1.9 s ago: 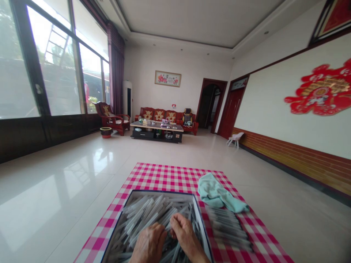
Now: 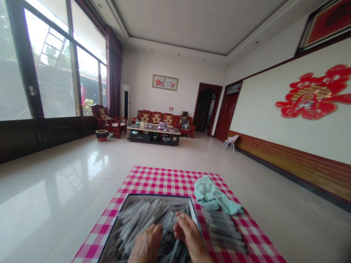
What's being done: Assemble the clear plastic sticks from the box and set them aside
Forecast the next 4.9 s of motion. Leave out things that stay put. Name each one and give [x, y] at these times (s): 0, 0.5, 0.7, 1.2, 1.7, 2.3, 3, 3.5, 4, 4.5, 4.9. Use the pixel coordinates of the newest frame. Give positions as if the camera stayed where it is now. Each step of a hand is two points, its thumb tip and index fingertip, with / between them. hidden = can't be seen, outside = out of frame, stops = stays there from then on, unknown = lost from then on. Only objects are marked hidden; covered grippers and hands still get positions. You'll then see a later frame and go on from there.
clear plastic pen barrel: [179, 218] [207, 198] [216, 213] [213, 216] hidden hidden hidden hidden hidden hidden hidden
clear plastic pen barrel: hidden hidden hidden hidden [139, 215] [138, 214] [139, 217] [145, 221] [156, 226] [161, 227] [154, 220]
left hand: [158, 231]/[162, 235] [160, 231]/[163, 226] [160, 230]/[164, 230] [155, 225]/[160, 225] [141, 218]/[145, 212] [142, 220]/[146, 214] [141, 222]/[146, 217] [146, 224]/[153, 219] [155, 231]/[161, 227] [153, 232]/[162, 223] [150, 225]/[154, 217]
right hand: [179, 215]/[175, 216] [208, 201]/[204, 195] [221, 215]/[214, 211] [222, 225]/[214, 219] [192, 215]/[186, 213] [161, 233]/[157, 237] [164, 236]/[157, 234] [170, 246]/[162, 246] [167, 229]/[161, 228] [161, 229]/[160, 220] [157, 259]/[153, 256]

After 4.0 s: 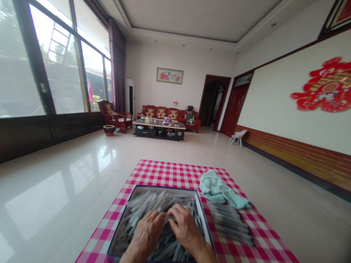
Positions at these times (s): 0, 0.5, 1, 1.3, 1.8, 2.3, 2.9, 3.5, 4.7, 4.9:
clear plastic pen barrel: [163, 216] [168, 217] [161, 210] [160, 210] [160, 209] [163, 211] [166, 213] [165, 213] [159, 210] [159, 210]
thin black pen refill: hidden hidden hidden hidden [174, 205] [180, 205] [172, 209] [168, 210] hidden hidden
left hand: [162, 220]/[168, 217] [161, 221]/[168, 213] [158, 215]/[161, 207] [158, 214]/[161, 208] [158, 214]/[160, 209] [161, 218]/[166, 208] [163, 220]/[168, 212] [161, 219]/[167, 212] [159, 212]/[160, 213] [159, 212]/[160, 212]
right hand: [174, 219]/[168, 218] [168, 218]/[167, 210] [165, 245]/[161, 243] [164, 244]/[160, 240] [179, 210]/[177, 213] [176, 205]/[178, 205] [168, 214]/[167, 212] [170, 209]/[169, 209] [172, 224]/[165, 217] [177, 226]/[170, 225]

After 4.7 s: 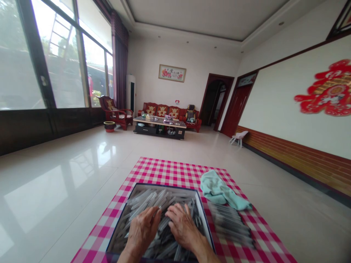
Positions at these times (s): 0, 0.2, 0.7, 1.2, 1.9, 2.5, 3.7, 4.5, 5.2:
clear plastic pen barrel: [160, 210] [160, 210] [159, 209] [166, 214] [164, 195] [163, 194] [182, 201] [179, 207] [180, 209]
left hand: [159, 211]/[161, 212] [159, 212]/[161, 212] [159, 212]/[160, 213] [160, 214]/[161, 217] [164, 199]/[162, 204] [163, 198]/[162, 201] [179, 206]/[184, 201] [177, 208]/[177, 216] [180, 213]/[178, 222]
right hand: [173, 223]/[165, 216] [177, 226]/[171, 224] [178, 232]/[173, 230] [174, 216]/[169, 213] [166, 239]/[162, 232] [163, 245]/[155, 242] [183, 202]/[182, 201] [183, 208]/[180, 210] [186, 206]/[183, 216]

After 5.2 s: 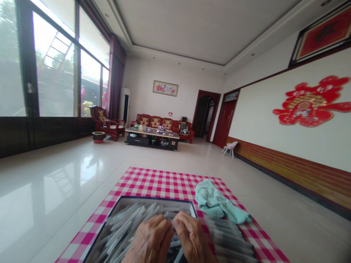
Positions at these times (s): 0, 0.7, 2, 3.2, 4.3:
clear plastic pen barrel: [172, 224] [172, 223] [171, 223] [152, 205] [148, 203]
left hand: [171, 230]/[169, 241] [170, 229]/[168, 242] [167, 230]/[166, 241] [153, 200]/[153, 199] [147, 205]/[151, 205]
right hand: [178, 218]/[175, 233] [179, 218]/[174, 233] [175, 218]/[177, 235] [170, 212]/[163, 237] [146, 257]/[139, 250]

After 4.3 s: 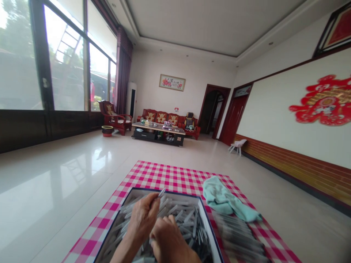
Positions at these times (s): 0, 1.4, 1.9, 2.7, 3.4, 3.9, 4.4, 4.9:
clear plastic pen barrel: [160, 194] [179, 208] [178, 210] [179, 205] [236, 244] [240, 257] hidden hidden
left hand: [159, 196]/[162, 197] [178, 213]/[175, 228] [175, 212]/[174, 228] [172, 211]/[172, 196] [162, 233]/[166, 226] [160, 230]/[161, 235] [160, 233]/[160, 243] [177, 238]/[181, 240]
right hand: [158, 243]/[151, 236] [184, 204]/[182, 201] [183, 205]/[182, 202] [179, 206]/[176, 200] [246, 251]/[233, 242] [244, 262]/[236, 257] [243, 259]/[235, 251] outside/[236, 252]

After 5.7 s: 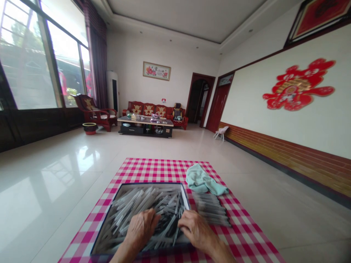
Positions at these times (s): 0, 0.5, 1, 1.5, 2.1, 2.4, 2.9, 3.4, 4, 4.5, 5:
clear plastic pen barrel: [158, 213] [158, 210] [157, 208] [156, 208] [159, 210] [161, 208] [156, 204] [155, 205] [156, 205] stops
thin black pen refill: hidden hidden [174, 209] [172, 204] [170, 205] [166, 205] hidden hidden hidden hidden hidden
left hand: [157, 214]/[154, 221] [156, 212]/[160, 212] [153, 213]/[159, 205] [154, 212]/[159, 211] [157, 216]/[162, 210] [156, 215]/[163, 207] [152, 209]/[157, 199] [151, 210]/[157, 202] [152, 210]/[157, 201] [153, 210]/[156, 206] [154, 211]/[158, 208]
right hand: [184, 225]/[180, 230] [178, 230]/[176, 235] [178, 209]/[174, 210] [186, 197]/[187, 197] [177, 199]/[180, 197] [170, 203]/[170, 203] [164, 209]/[160, 209] [164, 216]/[161, 219] [162, 219]/[160, 220] [160, 217]/[155, 215] [162, 211]/[161, 214]

